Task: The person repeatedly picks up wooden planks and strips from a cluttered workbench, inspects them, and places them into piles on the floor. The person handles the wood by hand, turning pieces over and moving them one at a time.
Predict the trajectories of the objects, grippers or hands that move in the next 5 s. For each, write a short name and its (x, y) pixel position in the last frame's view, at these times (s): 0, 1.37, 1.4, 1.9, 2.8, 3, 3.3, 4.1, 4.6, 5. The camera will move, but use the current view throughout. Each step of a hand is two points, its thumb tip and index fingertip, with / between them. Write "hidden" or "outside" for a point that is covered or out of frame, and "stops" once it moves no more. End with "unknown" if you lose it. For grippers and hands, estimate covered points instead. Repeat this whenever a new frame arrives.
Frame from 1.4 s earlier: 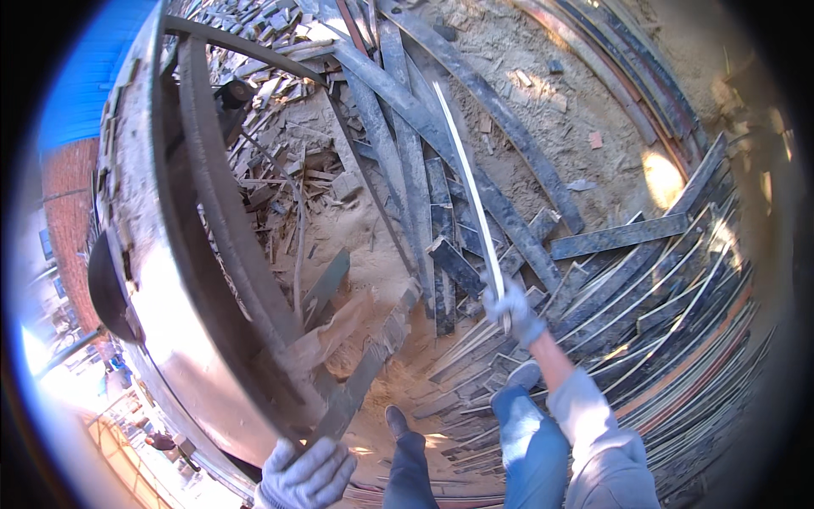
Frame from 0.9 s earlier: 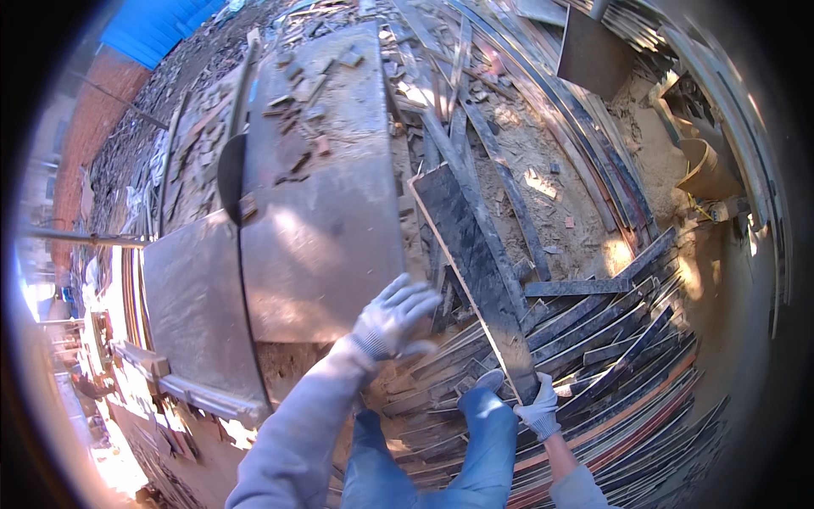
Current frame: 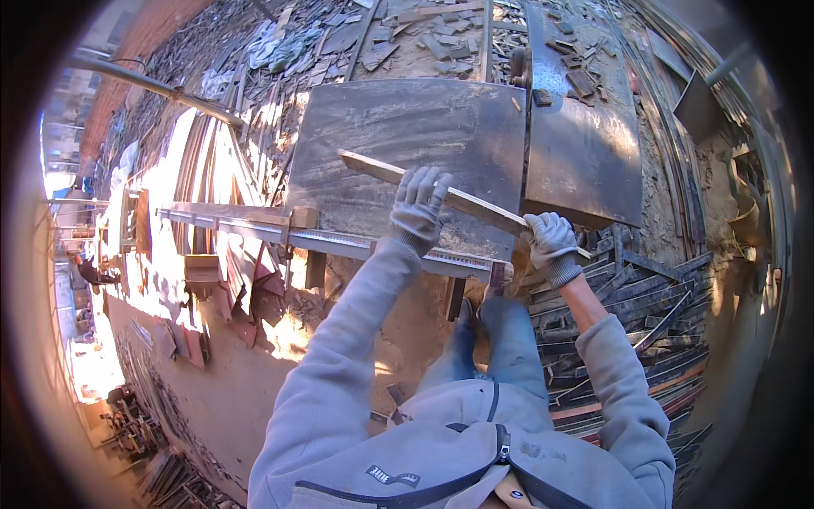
short dark plywood plank: (460, 201) (441, 133) (442, 133) (447, 114) (449, 89) (441, 101) (432, 95) (410, 276) (409, 272) (412, 268)
left hand: (449, 214)/(447, 189) (407, 146)/(412, 116) (407, 146)/(412, 117) (410, 126)/(409, 106) (416, 102)/(417, 82) (417, 112)/(420, 90) (424, 98)/(415, 70) (392, 274)/(392, 256) (400, 305)/(414, 264) (407, 302)/(415, 257)
right hand: (526, 232)/(526, 218) (462, 148)/(482, 128) (462, 146)/(482, 127) (463, 125)/(484, 109) (468, 98)/(488, 84) (468, 112)/(488, 96) (481, 147)/(494, 146) (511, 294)/(517, 289) (475, 310)/(496, 280) (443, 305)/(440, 284)

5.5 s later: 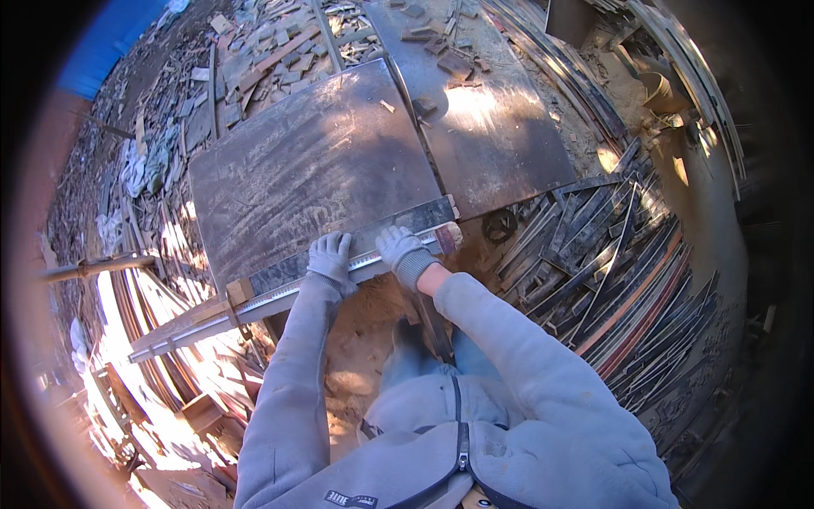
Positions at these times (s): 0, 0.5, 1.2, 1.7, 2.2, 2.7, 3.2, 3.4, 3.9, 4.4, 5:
short dark plywood plank: (354, 244) (317, 139) (371, 271) (321, 262) (304, 270) hidden hidden hidden hidden hidden hidden
sliding metal saw table with ruler fence: (318, 178) (291, 96) (338, 197) (402, 291) stops
bunch of long dark plywood strips: hidden hidden hidden hidden (523, 142) (523, 142) (523, 142) (523, 142) (510, 115) (533, 112) (541, 124)
left hand: (351, 279)/(346, 231) (320, 177)/(316, 134) (374, 309)/(361, 266) (328, 297)/(306, 265) (339, 276)/(311, 243) (552, 191)/(572, 166) (544, 180)/(559, 173) (541, 186)/(555, 179) (559, 201)/(554, 184) (545, 199)/(545, 187) (544, 196)/(545, 189)
right hand: (388, 254)/(380, 237) (361, 157)/(350, 140) (450, 247)/(460, 244) (488, 296)/(488, 293) (559, 358)/(558, 358) (562, 275)/(564, 270) (528, 236)/(527, 225) (532, 231)/(535, 225) (542, 198)/(548, 192) (555, 173)/(564, 165) (554, 165)/(565, 159)

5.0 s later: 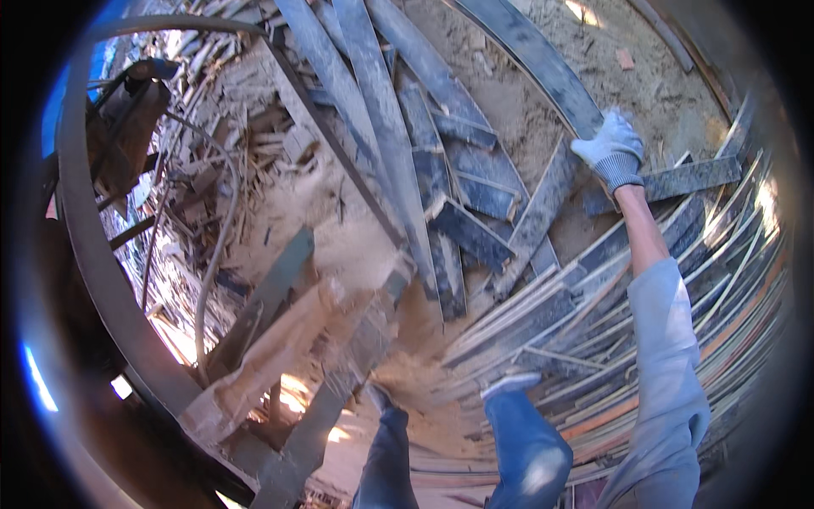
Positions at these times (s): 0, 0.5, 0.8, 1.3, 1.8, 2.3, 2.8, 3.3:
bunch of long dark plywood strips: (515, 36) (326, 114) (407, 118) (340, 120) (334, 133) hidden hidden outside
right hand: (576, 144)/(607, 125) (404, 247)/(439, 225) (464, 240)/(500, 219) (410, 252)/(441, 224) (450, 312)/(454, 275) outside unknown

